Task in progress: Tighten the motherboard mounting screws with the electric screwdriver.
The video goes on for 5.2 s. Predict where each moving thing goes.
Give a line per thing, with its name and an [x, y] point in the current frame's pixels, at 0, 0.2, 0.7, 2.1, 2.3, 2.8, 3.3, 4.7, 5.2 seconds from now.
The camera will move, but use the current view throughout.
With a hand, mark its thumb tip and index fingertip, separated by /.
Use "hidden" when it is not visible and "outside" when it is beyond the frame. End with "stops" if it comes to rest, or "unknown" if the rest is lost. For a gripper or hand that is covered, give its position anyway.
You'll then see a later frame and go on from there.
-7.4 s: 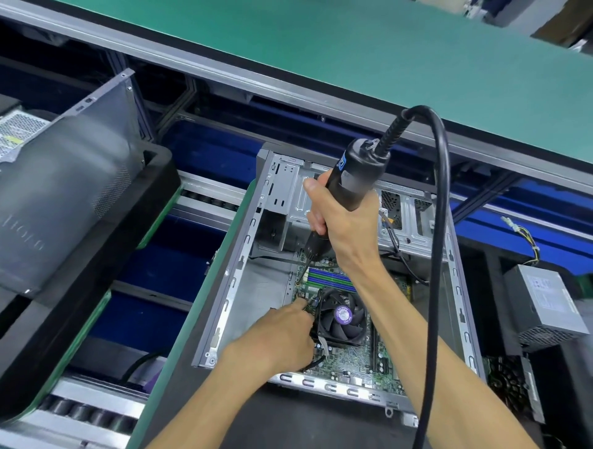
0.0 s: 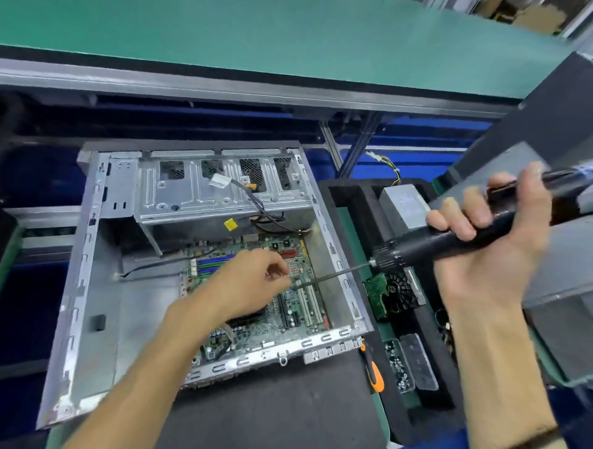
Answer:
black corded electric screwdriver: [473, 228] [437, 218] [399, 232] [361, 247] [359, 246] [396, 232] [432, 212] [455, 214] [458, 214]
left hand: [291, 278]/[291, 274] [289, 295]/[295, 285] [270, 299]/[284, 296] [272, 302]/[281, 296] [272, 301]/[281, 297] [281, 292]/[289, 280] [298, 290]/[290, 283] [295, 280]/[301, 283] [295, 278]/[299, 281]
right hand: [522, 173]/[500, 192] [433, 175]/[417, 196] [371, 203]/[371, 223] [327, 226]/[334, 247] [325, 227]/[332, 247] [381, 196]/[383, 217] [445, 160]/[433, 186] [491, 162]/[460, 183] [486, 160]/[463, 183]

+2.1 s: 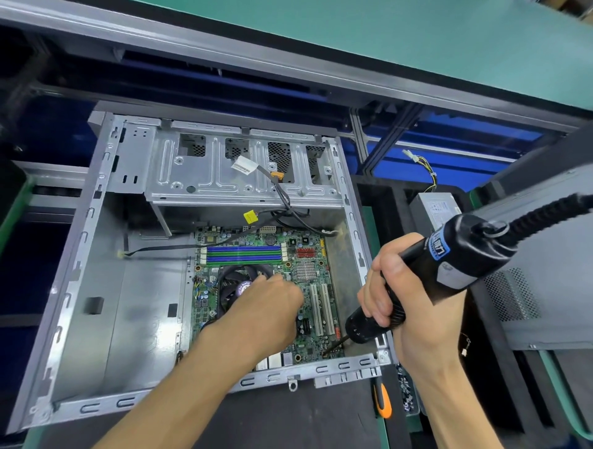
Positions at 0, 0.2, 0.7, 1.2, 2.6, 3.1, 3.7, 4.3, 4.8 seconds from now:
black corded electric screwdriver: [419, 282] [418, 283] [471, 272] [531, 257] [568, 266] [574, 268] [581, 266] [578, 265] [530, 258]
left hand: [284, 307]/[294, 302] [284, 307]/[295, 302] [296, 298]/[306, 286] [315, 299]/[307, 290] [313, 288]/[319, 292] [313, 286]/[317, 289] [319, 286]/[324, 286] [318, 287]/[324, 289] [294, 304]/[304, 284]
right hand: [382, 252]/[378, 272] [379, 253]/[378, 273] [459, 223]/[451, 247] [574, 192]/[535, 220] outside/[584, 226] outside/[590, 227] outside outside [557, 201]/[519, 227]

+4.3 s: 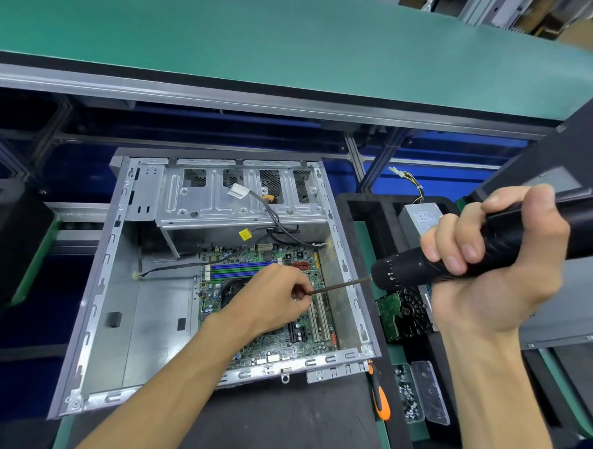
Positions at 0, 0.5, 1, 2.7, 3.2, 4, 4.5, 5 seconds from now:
black corded electric screwdriver: [478, 246] [444, 244] [381, 266] hidden hidden hidden [409, 241] [416, 236]
left hand: [307, 293]/[314, 294] [288, 311]/[297, 292] [271, 306]/[285, 305] unknown
right hand: [521, 192]/[487, 215] [455, 200]/[435, 222] [357, 235]/[361, 256] unknown

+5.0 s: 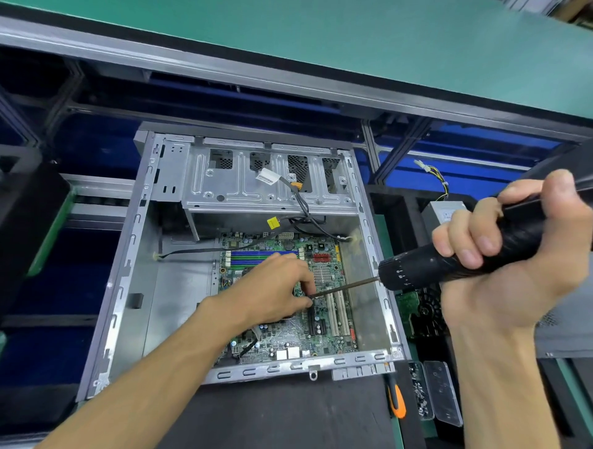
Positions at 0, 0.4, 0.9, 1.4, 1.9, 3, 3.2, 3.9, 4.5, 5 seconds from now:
black corded electric screwdriver: [486, 243] [483, 242] [462, 245] [429, 257] [422, 265] [410, 269] [405, 268] [401, 273] [430, 272] [537, 281]
left hand: [318, 300]/[319, 292] [318, 298]/[317, 293] [309, 296]/[315, 280] [305, 295]/[314, 285] [306, 295]/[314, 287] [306, 298]/[314, 287] [307, 298]/[314, 287] [299, 291]/[312, 290] [279, 279]/[303, 286] [287, 279]/[315, 291]
right hand: [542, 181]/[501, 204] [534, 180]/[498, 204] [457, 201]/[444, 226] [398, 225]/[401, 248] [392, 233]/[398, 258] [379, 238]/[387, 266] [370, 239]/[383, 273] [366, 246]/[376, 275] [405, 242]/[393, 250] [560, 236]/[514, 253]

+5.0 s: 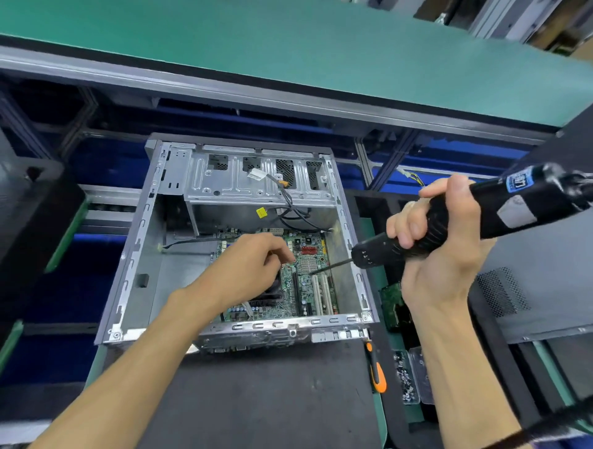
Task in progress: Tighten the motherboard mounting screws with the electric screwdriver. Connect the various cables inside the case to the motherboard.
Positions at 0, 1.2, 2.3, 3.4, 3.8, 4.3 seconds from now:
black corded electric screwdriver: [445, 222] outside outside outside outside hidden
left hand: [271, 255]/[295, 264] outside/[196, 440] outside outside outside [289, 335]/[266, 305]
right hand: [447, 182]/[426, 202] outside outside outside outside [272, 310]/[279, 299]

